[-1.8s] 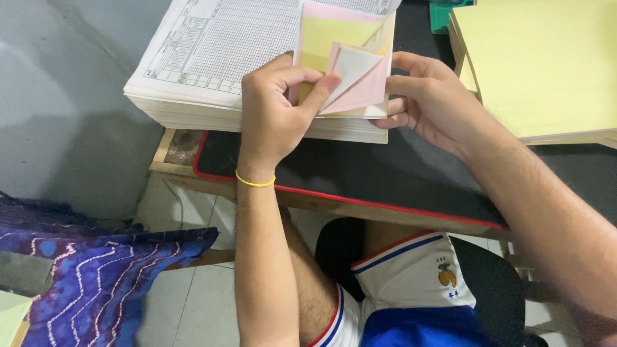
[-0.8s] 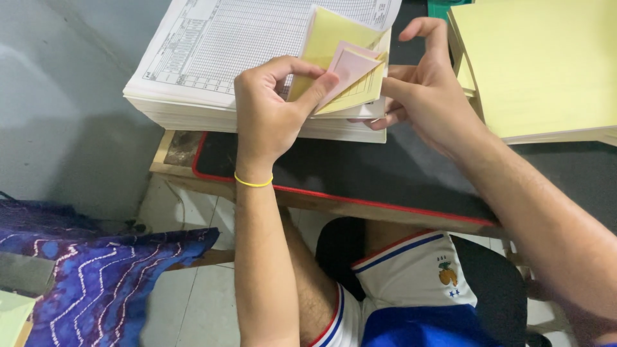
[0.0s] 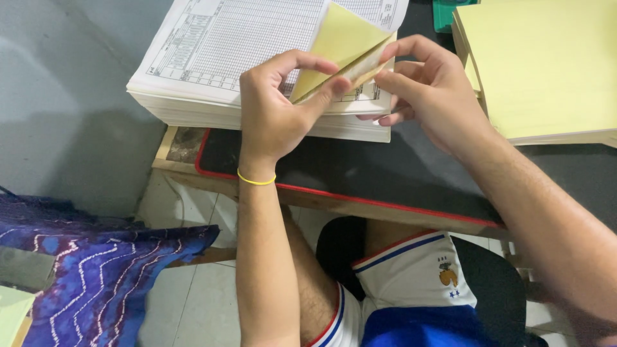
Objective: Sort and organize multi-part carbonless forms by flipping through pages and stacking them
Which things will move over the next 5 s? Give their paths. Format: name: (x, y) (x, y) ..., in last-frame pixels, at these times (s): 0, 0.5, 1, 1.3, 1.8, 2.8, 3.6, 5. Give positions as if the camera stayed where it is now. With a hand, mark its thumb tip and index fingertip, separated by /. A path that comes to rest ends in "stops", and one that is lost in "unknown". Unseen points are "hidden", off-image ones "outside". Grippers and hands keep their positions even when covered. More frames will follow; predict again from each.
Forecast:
left hand: (351, 78)/(334, 75) (345, 72)/(328, 57) (372, 91)/(353, 39) (368, 92)/(355, 48) (290, 55)/outside (307, 65)/(347, 36) (344, 74)/(348, 59) (326, 58)/(327, 45)
right hand: (375, 76)/(377, 63) (395, 78)/(399, 45) (386, 75)/(376, 64) (385, 82)/(375, 58) (384, 87)/(383, 65) (377, 93)/(375, 59) (376, 92)/(374, 64) (373, 79)/(380, 90)

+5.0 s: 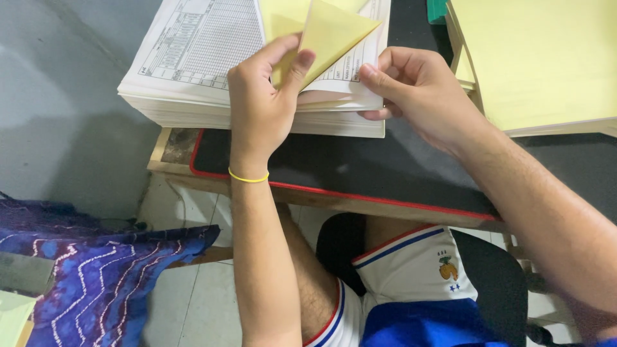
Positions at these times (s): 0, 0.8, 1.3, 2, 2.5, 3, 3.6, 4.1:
left hand: (313, 53)/(315, 39) (302, 53)/(294, 7) (343, 92)/(327, 38) (320, 53)/(302, 82) (299, 52)/(321, 33) (324, 64)/(321, 60) (313, 54)/(291, 65) (313, 100)/(326, 44)
right hand: (364, 73)/(372, 85) (369, 71)/(348, 60) (357, 82)/(368, 42) (365, 77)/(369, 54) (361, 76)/(377, 54) (370, 55)/(377, 51) (364, 76)/(380, 50) (362, 71)/(384, 56)

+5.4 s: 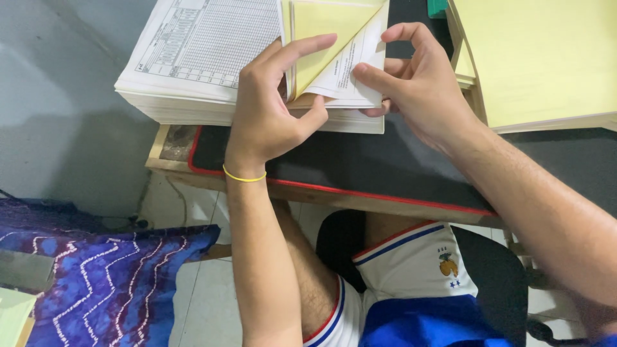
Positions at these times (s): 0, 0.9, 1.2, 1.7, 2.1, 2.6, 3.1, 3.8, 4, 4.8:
left hand: (319, 98)/(335, 39) (319, 49)/(299, 75) (302, 57)/(330, 49) (310, 72)/(317, 26) (281, 54)/(318, 26) (310, 81)/(324, 40) (293, 77)/(309, 17) (296, 59)/(321, 28) (345, 90)/(326, 32) (313, 48)/(313, 66)
right hand: (361, 69)/(380, 44) (363, 73)/(370, 47) (362, 73)/(380, 48) (365, 61)/(378, 46) (363, 73)/(380, 41) (366, 66)/(384, 45) (375, 71)/(366, 38) (359, 86)/(371, 28) (354, 82)/(375, 32) (366, 64)/(370, 49)

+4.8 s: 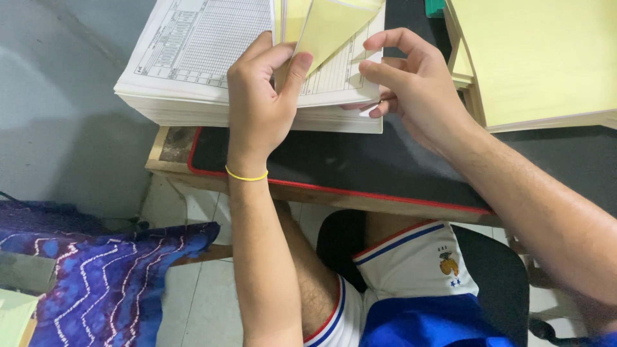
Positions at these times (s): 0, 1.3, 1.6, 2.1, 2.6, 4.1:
bundle of white, pink and yellow carbonless forms: (258, 37) (410, 147) (433, 149) (583, 108) (582, 111) outside
left hand: (309, 51)/(310, 68) (272, 148)/(216, 120) (271, 148)/(255, 137) (442, 171)/(350, 104) (556, 124)/(550, 83) (613, 38)/(544, 29)
right hand: (362, 66)/(366, 51) (522, 131)/(509, 111) (570, 138)/(547, 113) outside outside outside

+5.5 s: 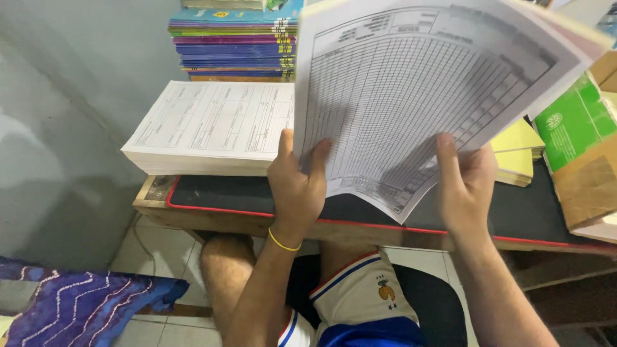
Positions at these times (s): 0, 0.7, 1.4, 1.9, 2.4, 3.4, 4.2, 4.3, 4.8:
bundle of white, pink and yellow carbonless forms: (410, 101) (367, 209) (438, 224) (403, 141) (382, 148) stops
left hand: (326, 142)/(312, 141) (328, 305)/(328, 314) (344, 271)/(337, 253) (303, 181)/(290, 183) (304, 170)/(282, 161) (283, 157)/(238, 120) (290, 163)/(269, 143) (291, 164)/(275, 152) (293, 162)/(280, 154)
right hand: (446, 141)/(443, 115) (417, 164)/(399, 155) unknown

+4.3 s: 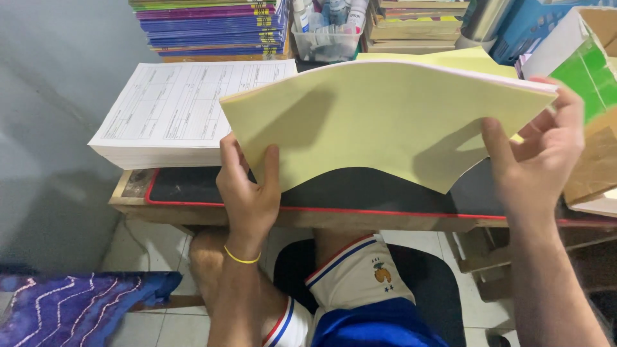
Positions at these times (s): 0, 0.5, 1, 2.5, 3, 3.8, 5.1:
left hand: (271, 148)/(252, 135) (274, 145)/(259, 137) (275, 157)/(266, 151) (280, 154)/(267, 145) (283, 158)/(267, 153) (279, 145)/(261, 135) (265, 153)/(242, 132)
right hand: (486, 118)/(529, 83) (475, 125)/(484, 110) (461, 150)/(474, 130) (450, 145)/(465, 129) (451, 142)/(468, 119) (458, 137)/(468, 122) (452, 154)/(456, 138)

